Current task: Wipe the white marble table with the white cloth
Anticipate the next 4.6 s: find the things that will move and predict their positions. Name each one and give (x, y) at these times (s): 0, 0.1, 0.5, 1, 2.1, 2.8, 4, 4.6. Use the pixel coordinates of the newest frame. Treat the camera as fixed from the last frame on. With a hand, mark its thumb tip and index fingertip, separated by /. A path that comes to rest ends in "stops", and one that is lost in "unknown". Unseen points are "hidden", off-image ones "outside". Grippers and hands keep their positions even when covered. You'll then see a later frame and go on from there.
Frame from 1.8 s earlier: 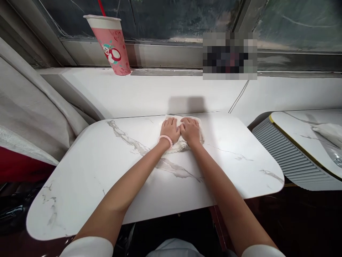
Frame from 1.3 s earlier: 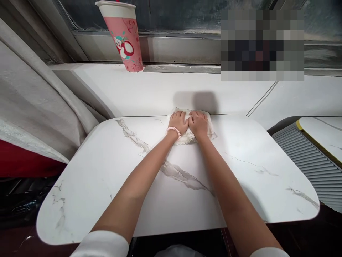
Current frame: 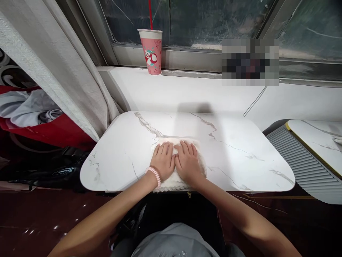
white cloth: (177, 164) (174, 165) (157, 143) (145, 127) (150, 164) (174, 128) (217, 163) (235, 150)
left hand: (173, 155)/(174, 145) (168, 155)/(169, 145) (154, 136)/(155, 129) (142, 120)/(144, 115) (145, 154)/(145, 143) (170, 121)/(169, 116) (214, 156)/(210, 144) (235, 143)/(230, 135)
right hand: (177, 155)/(174, 148) (172, 155)/(169, 147) (156, 136)/(156, 130) (144, 119)/(144, 116) (148, 155)/(146, 148) (175, 121)/(171, 118) (217, 154)/(210, 146) (237, 141)/(230, 137)

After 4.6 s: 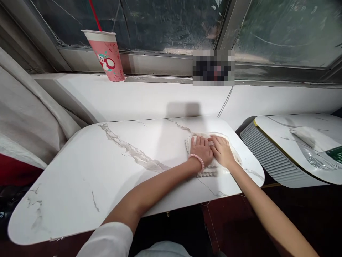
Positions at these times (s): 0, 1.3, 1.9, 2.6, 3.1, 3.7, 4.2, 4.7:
white cloth: (212, 154) (181, 131) (175, 180) (156, 143) (136, 133) (105, 176) (128, 149) (139, 145)
left hand: (210, 148)/(206, 139) (177, 125)/(177, 120) (170, 168)/(170, 156) (151, 136)/(154, 131) (131, 126)/(134, 122) (97, 168)/(102, 156) (122, 142)/(125, 136) (134, 138)/(136, 132)
right hand: (212, 145)/(206, 141) (181, 125)/(178, 121) (174, 168)/(170, 158) (156, 136)/(153, 131) (134, 125)/(133, 123) (102, 168)/(101, 159) (125, 141)/(122, 137) (138, 139)/(135, 134)

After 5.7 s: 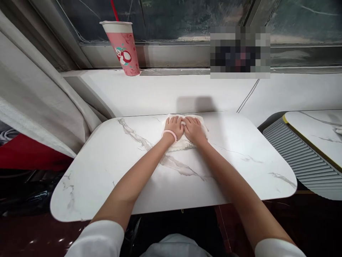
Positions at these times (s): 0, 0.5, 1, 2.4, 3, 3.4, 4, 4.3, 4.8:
white cloth: (185, 132) (185, 129) (208, 173) (237, 132) (260, 173) (231, 161) (193, 126) (188, 126) (183, 175)
left hand: (182, 125)/(182, 120) (181, 122)/(179, 116) (206, 162)/(200, 147) (239, 125)/(233, 118) (262, 166)/(252, 150) (230, 152)/(227, 142) (190, 118)/(190, 114) (186, 119)/(186, 115) (181, 163)/(183, 151)
right hand: (186, 126)/(181, 122) (185, 122)/(180, 119) (209, 162)/(201, 151) (240, 123)/(236, 120) (264, 168)/(254, 153) (233, 155)/(227, 144) (194, 119)/(191, 114) (189, 120)/(187, 115) (183, 167)/(183, 153)

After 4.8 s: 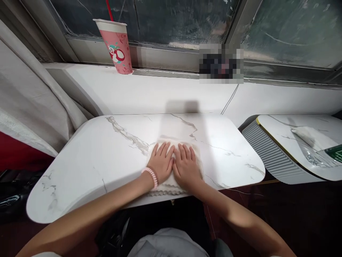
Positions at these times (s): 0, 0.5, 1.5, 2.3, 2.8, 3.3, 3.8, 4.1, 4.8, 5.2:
white cloth: (174, 168) (145, 169) (120, 137) (75, 180) (110, 129) (102, 146) (117, 194) (134, 149) (152, 129) (154, 163)
left hand: (172, 158)/(173, 147) (142, 157)/(145, 147) (116, 129)/(120, 123) (69, 167)/(80, 154) (108, 122)/(113, 116) (97, 139)/(103, 131) (112, 183)/(116, 166) (129, 141)/(132, 133) (149, 123)/(150, 117) (151, 156)/(152, 144)
right hand: (173, 161)/(173, 148) (145, 161)/(145, 148) (119, 131)/(119, 125) (60, 182)/(67, 163) (106, 126)/(106, 120) (97, 146)/(98, 137) (113, 197)/(110, 178) (129, 148)/(129, 138) (151, 128)/(149, 121) (152, 164)/(150, 151)

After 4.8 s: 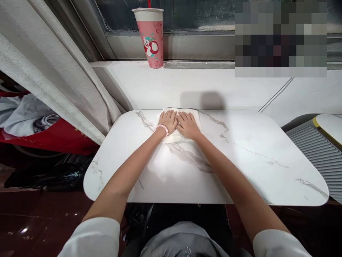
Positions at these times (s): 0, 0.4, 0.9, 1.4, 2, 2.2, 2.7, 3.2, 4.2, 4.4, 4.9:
white cloth: (178, 126) (182, 161) (207, 175) (199, 125) (211, 129) (217, 143) (235, 181) (237, 161) (230, 126) (233, 137) (267, 185)
left hand: (175, 119)/(176, 113) (180, 154)/(179, 142) (203, 163)/(202, 149) (196, 118)/(195, 113) (209, 122)/(207, 116) (216, 135)/(212, 127) (236, 170)/(228, 155) (242, 151)/(236, 140) (231, 118)/(227, 113) (236, 129)/(230, 121) (269, 176)/(256, 157)
right hand: (177, 124)/(175, 117) (180, 163)/(178, 149) (204, 175)/(200, 158) (197, 123)/(193, 116) (211, 128)/(207, 120) (217, 142)/(212, 132) (238, 181)/(229, 166) (245, 153)/(238, 146) (234, 119)/(228, 115) (238, 130)/(231, 125) (271, 180)/(262, 165)

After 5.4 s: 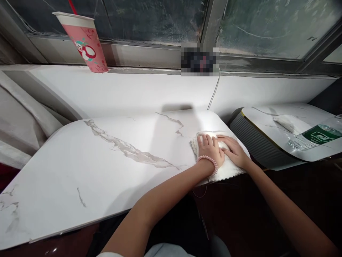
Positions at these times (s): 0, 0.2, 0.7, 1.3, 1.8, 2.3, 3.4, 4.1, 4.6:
white cloth: (217, 156) (216, 143) (205, 122) (210, 125) (225, 151) (223, 165) (223, 170) (199, 156) (187, 124)
left hand: (220, 148)/(213, 137) (215, 136)/(210, 127) (206, 114)/(204, 112) (211, 119)/(208, 115) (224, 141)/(218, 132) (225, 157)/(217, 145) (225, 160)/(217, 147) (200, 147)/(197, 137) (185, 116)/(184, 112)
right hand: (221, 148)/(214, 141) (217, 135)/(211, 130) (208, 114)/(203, 112) (212, 119)/(208, 115) (226, 142)/(220, 134) (226, 157)/(218, 148) (226, 160)/(218, 149) (202, 147)/(196, 138) (187, 116)/(183, 113)

